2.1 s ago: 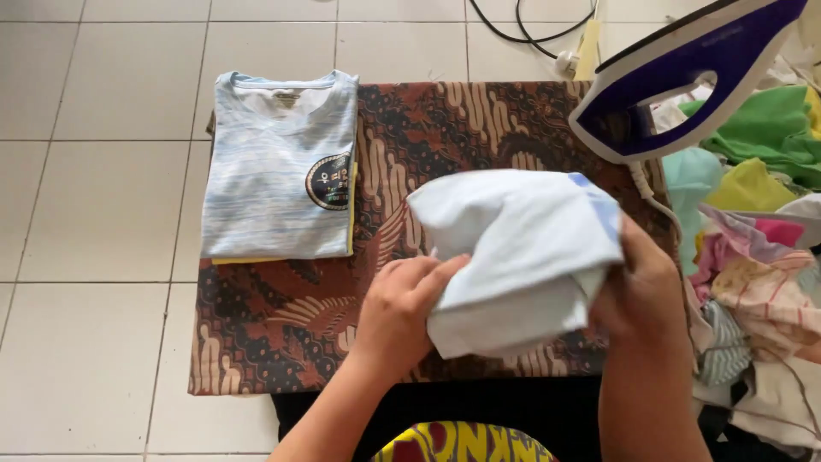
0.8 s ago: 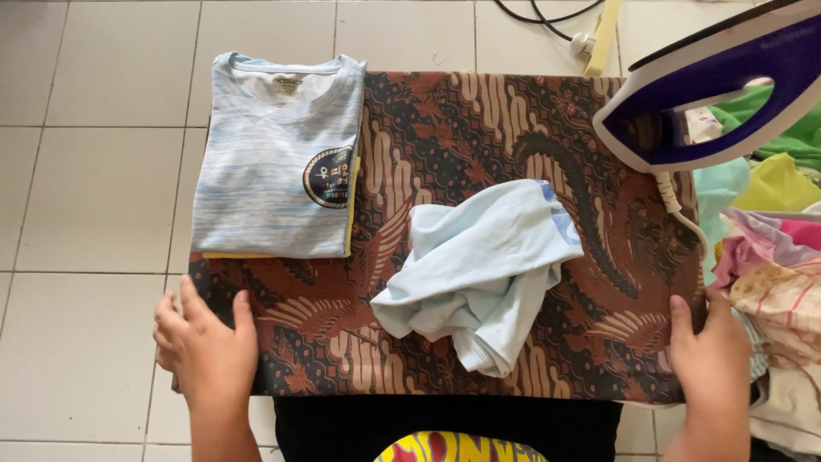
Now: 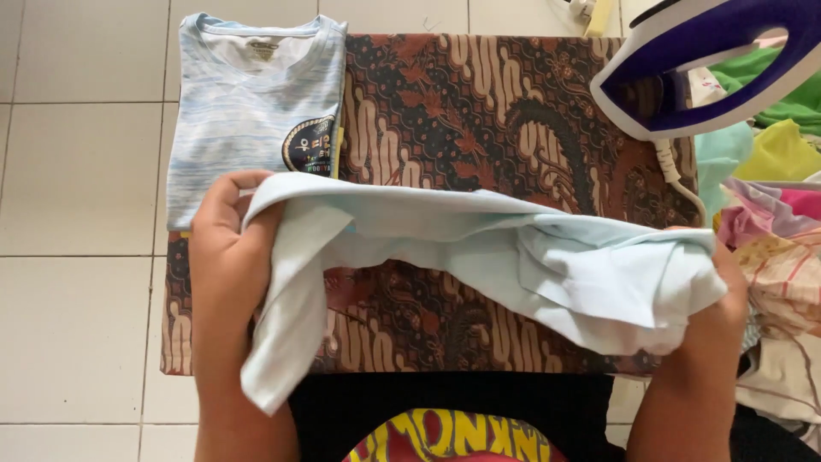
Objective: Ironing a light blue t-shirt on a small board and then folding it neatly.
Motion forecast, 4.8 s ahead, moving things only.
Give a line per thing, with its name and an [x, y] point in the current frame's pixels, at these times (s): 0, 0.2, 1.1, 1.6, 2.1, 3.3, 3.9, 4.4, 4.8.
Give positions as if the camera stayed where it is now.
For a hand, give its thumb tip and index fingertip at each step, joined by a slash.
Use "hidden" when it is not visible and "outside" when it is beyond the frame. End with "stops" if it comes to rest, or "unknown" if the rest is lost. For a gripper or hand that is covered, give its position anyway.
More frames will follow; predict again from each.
light blue t-shirt with blue graphic print: [475, 250] [486, 253] [499, 237] [466, 211] [448, 260] [408, 243] [463, 281] [477, 286] [474, 279]
left hand: [278, 206]/[272, 181] [343, 241]/[308, 194] [292, 207]/[292, 181] [368, 293]/[355, 259] [280, 301]/[270, 285] [275, 234]/[285, 240] [404, 261]/[387, 196] [471, 352]/[465, 267] [366, 319]/[367, 300]
right hand: [669, 264]/[659, 239] [678, 249]/[654, 239] [754, 196]/[798, 150] [575, 315]/[590, 265] [568, 339]/[575, 317] [613, 269]/[599, 259] [663, 244]/[683, 206] [590, 271]/[582, 238] [633, 228]/[629, 216]

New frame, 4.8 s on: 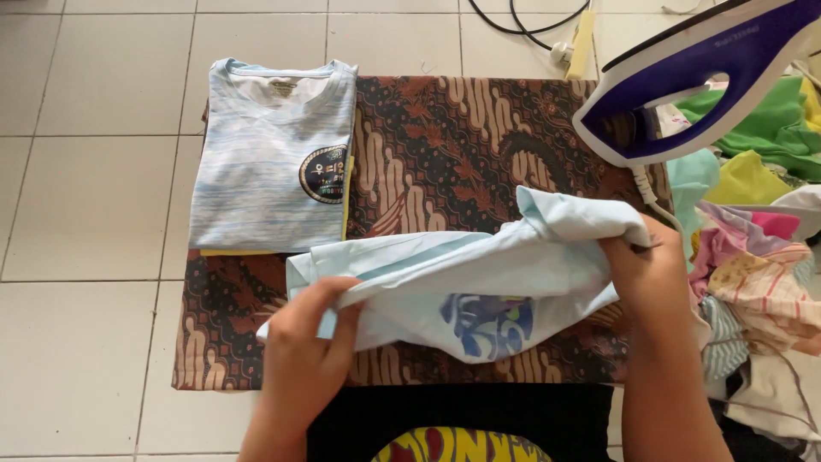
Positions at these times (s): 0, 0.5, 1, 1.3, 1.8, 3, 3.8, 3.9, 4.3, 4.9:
light blue t-shirt with blue graphic print: [468, 285] [467, 282] [455, 293] [418, 315] [432, 255] [418, 292] [417, 285] [417, 288] [423, 276] [417, 280]
left hand: [371, 320]/[372, 302] [393, 273]/[392, 253] [377, 280]/[374, 268] [295, 270]/[298, 262] [279, 205]/[290, 202] [396, 233]/[391, 206] [441, 217]/[431, 207] [441, 213]/[435, 201] [444, 190]/[430, 149] [439, 210]/[426, 209]
right hand: [608, 236]/[605, 226] [566, 245]/[572, 235] [546, 267]/[553, 264] [555, 276]/[544, 265] [607, 208]/[595, 176] [554, 244]/[556, 234] [527, 198]/[533, 197] [526, 199]/[533, 183] [543, 182]/[542, 153] [542, 245]/[548, 239]

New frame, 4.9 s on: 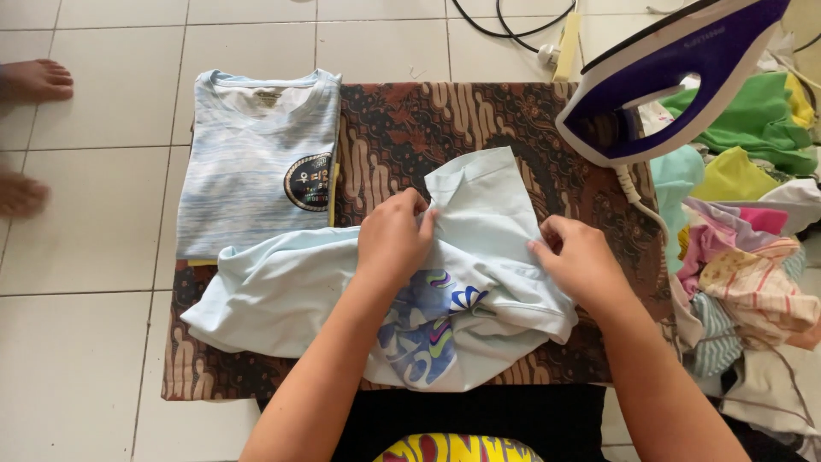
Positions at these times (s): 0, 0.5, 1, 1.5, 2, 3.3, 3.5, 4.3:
left hand: [431, 218]/[418, 217] [433, 252]/[417, 257] [449, 240]/[449, 212] [456, 233]/[440, 222] [451, 236]/[440, 220] [446, 233]/[440, 224] [444, 232]/[439, 223] [433, 225]/[431, 199]
right hand: [535, 252]/[542, 244] [557, 262]/[564, 261] [522, 210]/[534, 211] [524, 211]/[534, 215] stops

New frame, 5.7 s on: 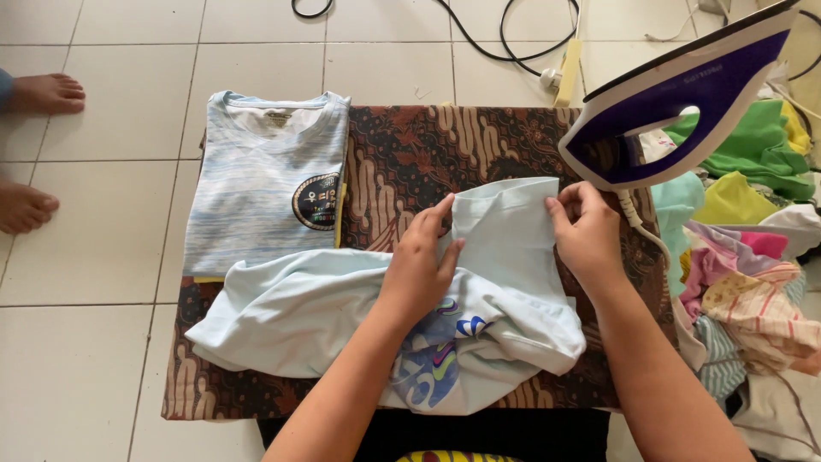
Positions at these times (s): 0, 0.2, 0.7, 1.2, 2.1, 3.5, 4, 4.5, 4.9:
left hand: [455, 243]/[454, 205] [458, 253]/[439, 218] [443, 248]/[438, 244] [439, 258]/[435, 254] [453, 252]/[446, 242] [457, 261]/[459, 231] [452, 263]/[457, 234] [444, 255]/[441, 239] [441, 249]/[433, 245]
right hand: [545, 212]/[553, 211] [545, 229]/[562, 217] [545, 266]/[554, 271] [547, 285]/[553, 286] [540, 215]/[545, 216] [540, 227]/[558, 198] [532, 226]/[552, 215] [533, 214]/[556, 214] [551, 270]/[564, 278]

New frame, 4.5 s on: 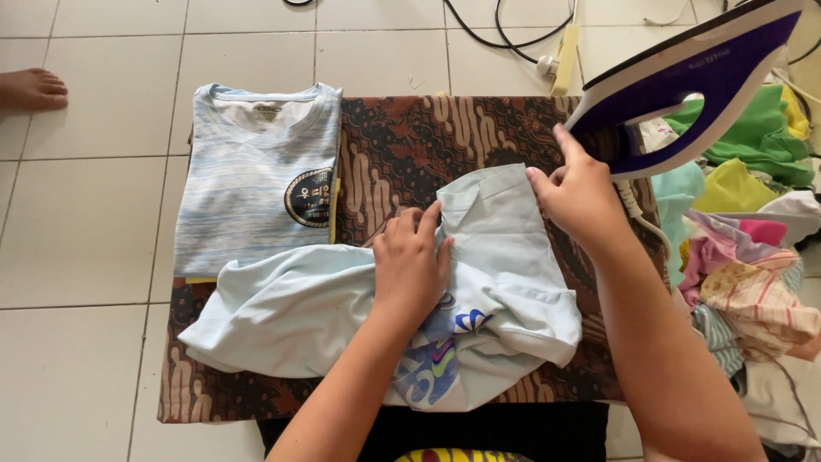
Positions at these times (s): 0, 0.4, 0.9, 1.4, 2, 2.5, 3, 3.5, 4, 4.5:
purple and white iron: [677, 92] [677, 92] [672, 95] [677, 90] [655, 167] [650, 130] [655, 134] [562, 233] [548, 222] [547, 231]
left hand: [442, 249]/[438, 233] [438, 243]/[431, 239] [462, 246]/[451, 207] [492, 236]/[485, 196] [487, 241]/[480, 194] [465, 235]/[459, 195] [459, 220]/[445, 184] [438, 242]/[417, 238] [420, 242]/[408, 239] [423, 203]/[419, 195]
right hand: [532, 207]/[555, 207] [550, 263]/[562, 271] [651, 163]/[701, 139] [652, 147]/[673, 136] [659, 116]/[681, 88] [663, 77]/[684, 65] [676, 103]/[701, 82] [565, 223]/[564, 189] [545, 205]/[552, 173] [556, 227]/[557, 193]

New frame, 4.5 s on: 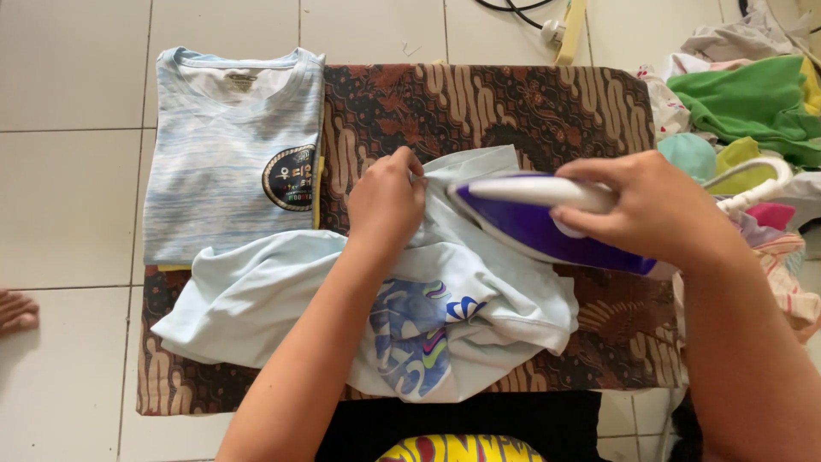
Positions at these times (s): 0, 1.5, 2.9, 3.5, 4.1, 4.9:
purple and white iron: [554, 221] [522, 209] [523, 225] [525, 214] [562, 169] [692, 82]
left hand: [420, 186]/[416, 177] [403, 236]/[387, 232] [404, 247]/[387, 248] stops
right hand: [563, 215]/[565, 177] [503, 194]/[539, 182] [512, 225]/[530, 193] [510, 199]/[535, 183] [558, 119]/[589, 115] [711, 138]/[720, 108]

